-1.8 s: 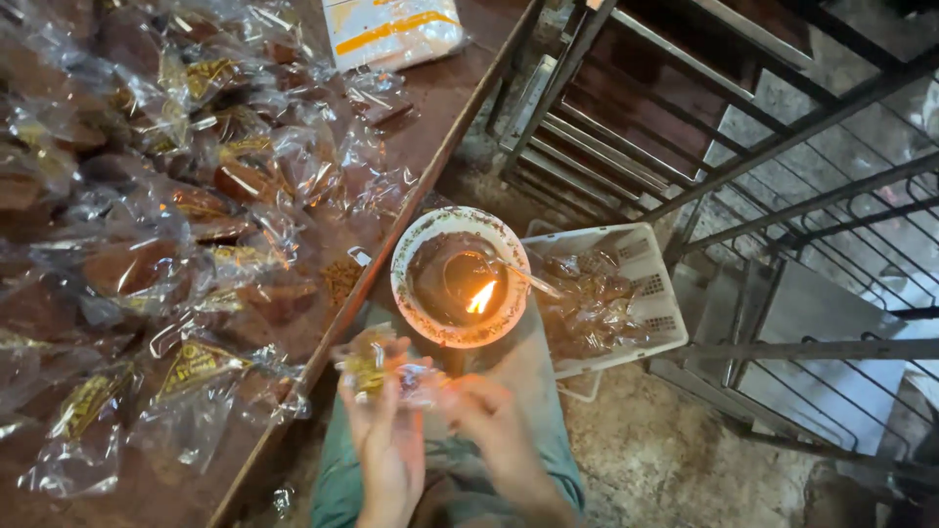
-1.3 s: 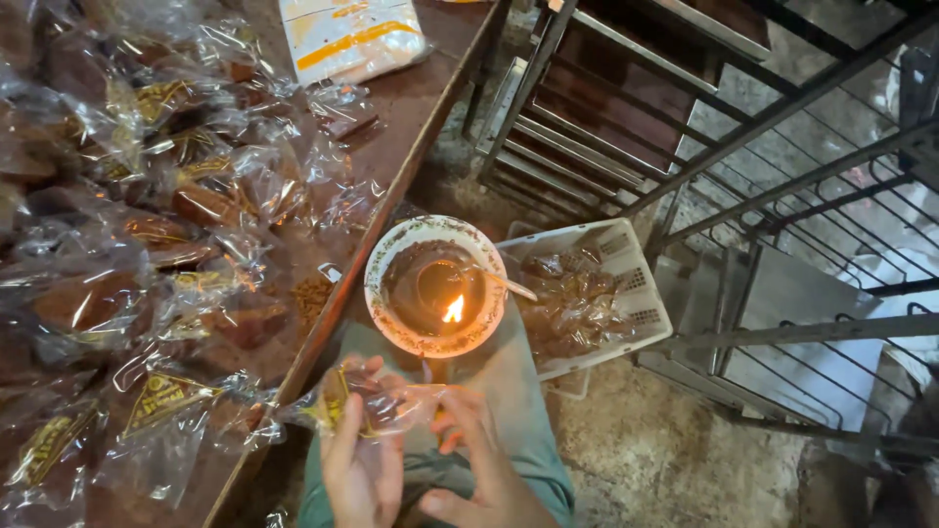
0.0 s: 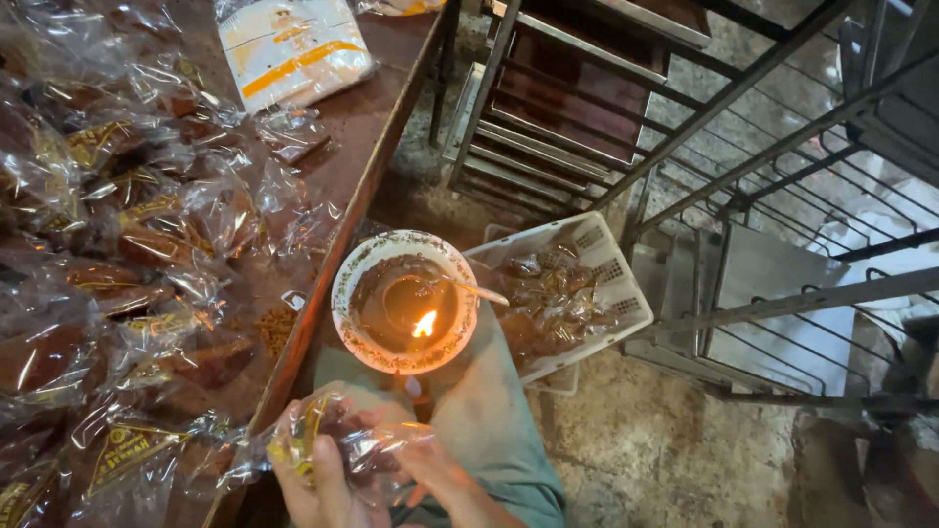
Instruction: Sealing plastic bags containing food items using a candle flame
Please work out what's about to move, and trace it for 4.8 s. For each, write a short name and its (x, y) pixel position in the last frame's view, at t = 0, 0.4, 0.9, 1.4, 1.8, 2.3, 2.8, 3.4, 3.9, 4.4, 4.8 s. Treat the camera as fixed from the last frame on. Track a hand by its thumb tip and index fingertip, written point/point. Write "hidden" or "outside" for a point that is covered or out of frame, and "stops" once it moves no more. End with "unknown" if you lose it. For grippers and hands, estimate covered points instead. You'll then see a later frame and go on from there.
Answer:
brown cake slice in clear bag: (330, 440) (348, 427) (444, 481) (436, 452) (423, 446) (414, 467) (453, 438) (449, 428) (464, 420) hidden hidden
brown cake slice in clear bag: (205, 364) (205, 364) (205, 364) (205, 364) (205, 364) (205, 364) (205, 364) (205, 364) (205, 364) (205, 364) (236, 344)
left hand: (322, 444)/(296, 406) (354, 455)/(346, 401) (398, 445)/(396, 424) (424, 451)/(430, 415) (389, 440)/(396, 437) (388, 437)/(376, 451) (478, 446)/(458, 419) (473, 451)/(473, 419) (459, 432)/(471, 396) (213, 379)/(193, 356) (294, 346)/(273, 316)
right hand: (411, 456)/(388, 443) (390, 494)/(384, 473) (476, 438)/(477, 437) (458, 443)/(448, 437) (503, 386)/(527, 352) (442, 466)/(433, 466) (487, 416)/(486, 387) (461, 407)/(454, 404) (459, 438)/(471, 381) (500, 397)/(512, 358) (477, 416)/(472, 385)

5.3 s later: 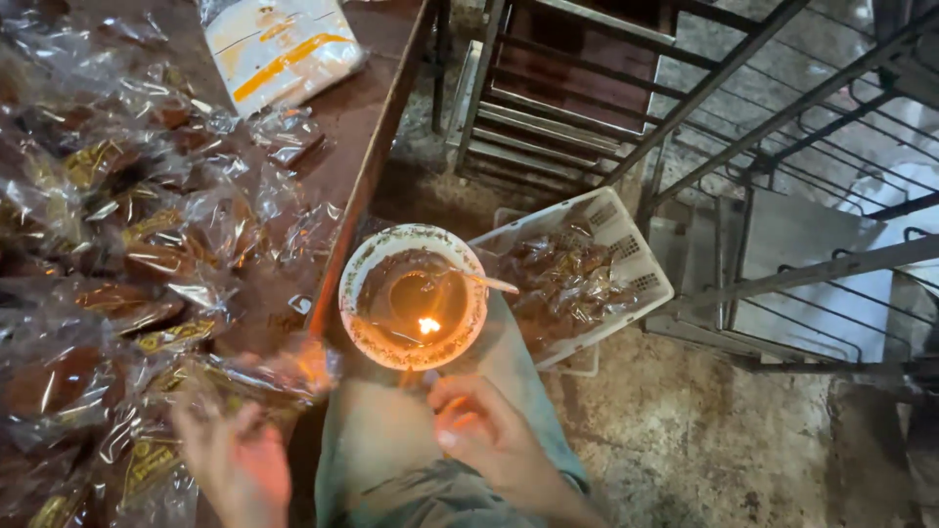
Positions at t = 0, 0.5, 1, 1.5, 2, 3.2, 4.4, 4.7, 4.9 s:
brown cake slice in clear bag: (264, 381) (445, 454) (415, 457) (445, 429) (439, 386) hidden hidden hidden hidden
brown cake slice in clear bag: (228, 465) (228, 465) (228, 465) (228, 465) (228, 465) (207, 454) (470, 444) (469, 464) (465, 456)
left hand: (254, 419)/(196, 366) (431, 446)/(437, 419) (391, 428)/(378, 434) (472, 445)/(454, 405) (449, 384)/(459, 385) (238, 458)/(229, 457) (453, 445)/(467, 434) (491, 483)/(488, 440) (490, 496)/(480, 442)
right hand: (445, 442)/(437, 395) (492, 396)/(499, 403) (448, 461)/(451, 426) (464, 424)/(459, 416) (513, 383)/(511, 370) (519, 355)/(494, 346) (475, 442)/(478, 429) (481, 426)/(487, 430) (485, 420)/(492, 425)

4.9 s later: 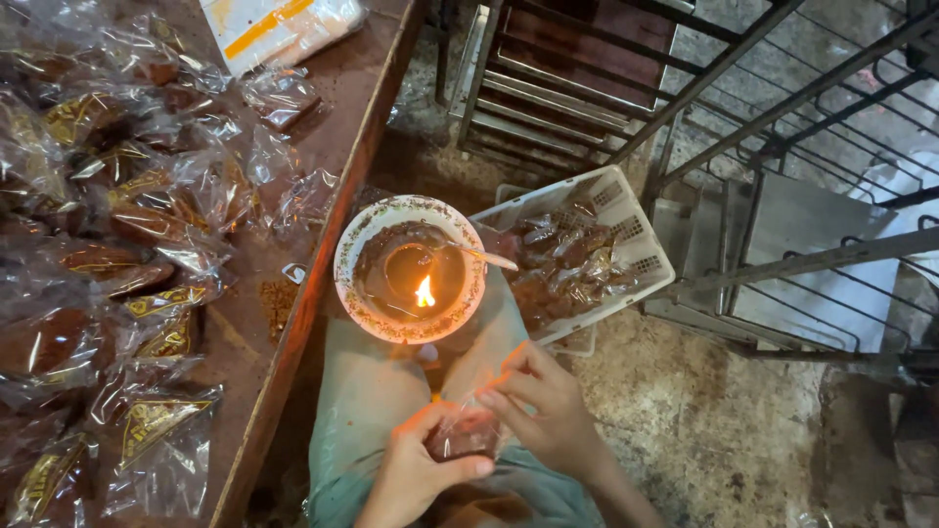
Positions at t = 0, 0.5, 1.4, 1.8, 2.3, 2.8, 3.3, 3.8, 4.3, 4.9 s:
brown cake slice in clear bag: (464, 433) (447, 404) (479, 414) (425, 392) (421, 422) (428, 404) (431, 359) (449, 396) hidden hidden
brown cake slice in clear bag: (157, 422) (157, 422) (157, 422) (157, 422) (157, 422) (157, 422) (157, 422) (157, 422) (168, 389) (401, 406)
left hand: (487, 473)/(479, 420) (456, 426)/(446, 382) (387, 395)/(386, 369) (419, 401)/(425, 370) (393, 398)/(385, 405) (419, 391)/(403, 364) (448, 360)/(453, 368) (477, 405)/(465, 358) (196, 426)/(164, 372) (402, 403)/(403, 381)
right hand: (485, 398)/(492, 403) (474, 416)/(466, 417) (500, 394)/(484, 375) (520, 358)/(528, 307) (453, 425)/(462, 435) (457, 393)/(443, 391) (508, 344)/(492, 353) (465, 378)/(478, 369) (536, 323)/(582, 275) (486, 361)/(486, 323)

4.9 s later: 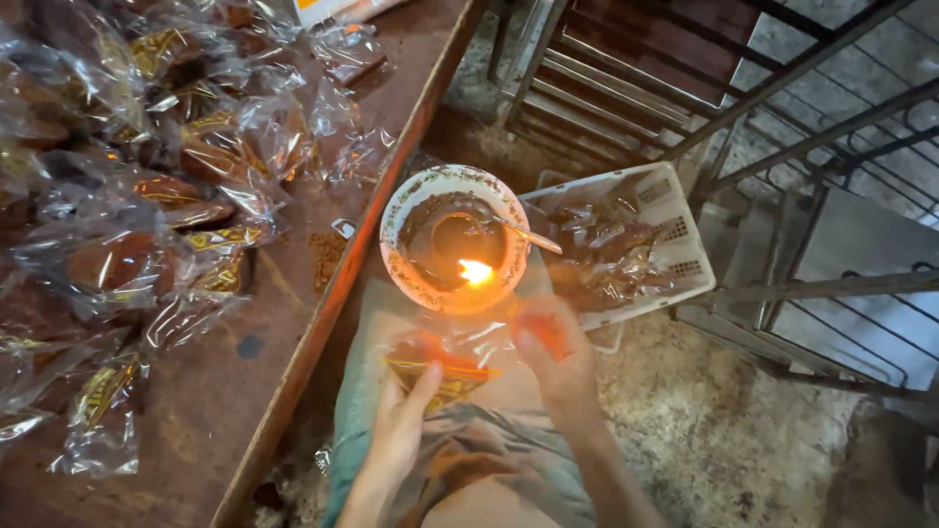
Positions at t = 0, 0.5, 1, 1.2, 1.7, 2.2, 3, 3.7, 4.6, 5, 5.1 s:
brown cake slice in clear bag: (437, 373) (430, 365) (472, 340) (453, 352) (567, 313) hidden hidden hidden hidden hidden hidden
brown cake slice in clear bag: (188, 317) (188, 317) (188, 317) (188, 317) (188, 317) (224, 307) (477, 369) (496, 387) (478, 378) (514, 369) (520, 376)
left hand: (432, 372)/(434, 351) (396, 331)/(389, 339) (448, 347)/(481, 348) (420, 331)/(429, 323) (332, 307)/(331, 293) (204, 345)/(208, 335) (460, 382)/(458, 360) (496, 420)/(492, 354) (442, 372)/(430, 343) (529, 402)/(496, 345) (539, 400)/(508, 340)
right hand: (522, 342)/(527, 304) (483, 390)/(497, 408) (475, 305)/(479, 313) (475, 331)/(462, 326) (537, 319)/(576, 289) (490, 351)/(501, 311) (537, 352)/(537, 356) (506, 385)/(515, 389) (517, 372)/(535, 386) (534, 353)/(547, 351) (520, 361)/(532, 356)

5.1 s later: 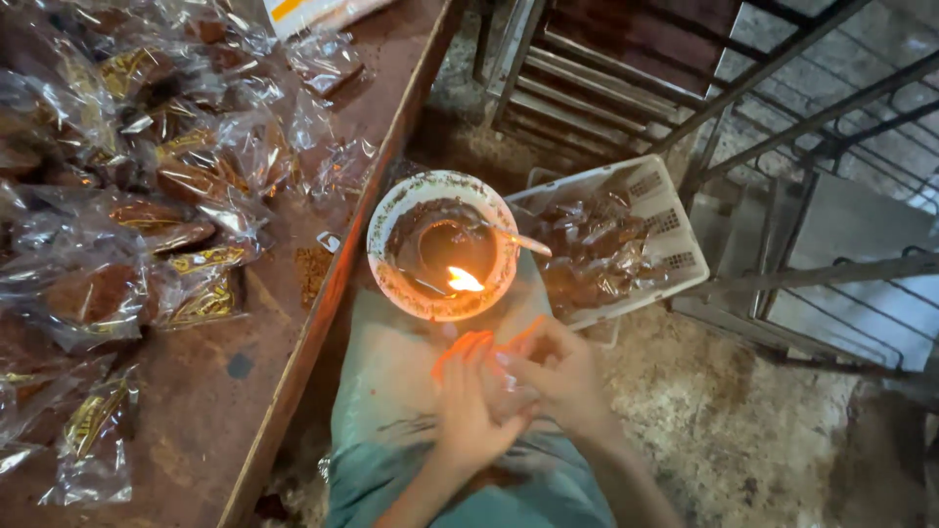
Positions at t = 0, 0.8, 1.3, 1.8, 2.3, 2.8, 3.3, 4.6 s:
brown cake slice in clear bag: (499, 384) (485, 369) (551, 331) hidden hidden hidden hidden hidden
bunch of bagged cake slices: hidden hidden hidden outside (62, 233) (68, 305) (122, 385) (108, 363)
left hand: (528, 401)/(493, 342) (497, 405)/(493, 349) (390, 360)/(384, 276) outside outside outside outside (421, 438)/(427, 409)
right hand: (505, 363)/(517, 358) (487, 366)/(494, 376) (535, 345)/(562, 297) (557, 174)/(606, 84) (43, 159)/(81, 86) outside/(10, 181) (7, 329)/outside (451, 427)/(462, 434)

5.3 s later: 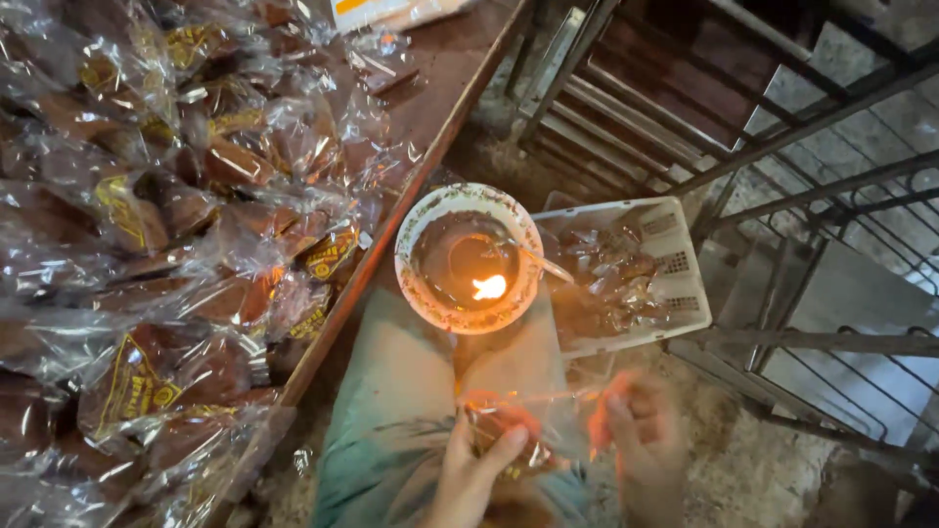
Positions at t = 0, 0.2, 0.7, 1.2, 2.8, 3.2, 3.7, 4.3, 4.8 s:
brown cake slice in clear bag: (506, 437) (499, 440) (473, 429) (503, 447) (540, 486) (536, 479) (539, 442) stops
left hand: (517, 436)/(511, 414) (490, 423)/(495, 407) (470, 429)/(450, 385) (520, 462)/(521, 413) (540, 464)/(543, 473) (534, 459)/(537, 466) (526, 432)/(542, 431) (517, 427)/(535, 421) (518, 427)/(532, 414)
right hand: (610, 407)/(618, 381) (610, 402)/(645, 360) (529, 441)/(523, 456) (516, 437)/(501, 437) outside (803, 517)/(738, 419) (615, 448)/(607, 401) (569, 463)/(559, 414) (562, 459)/(553, 401)

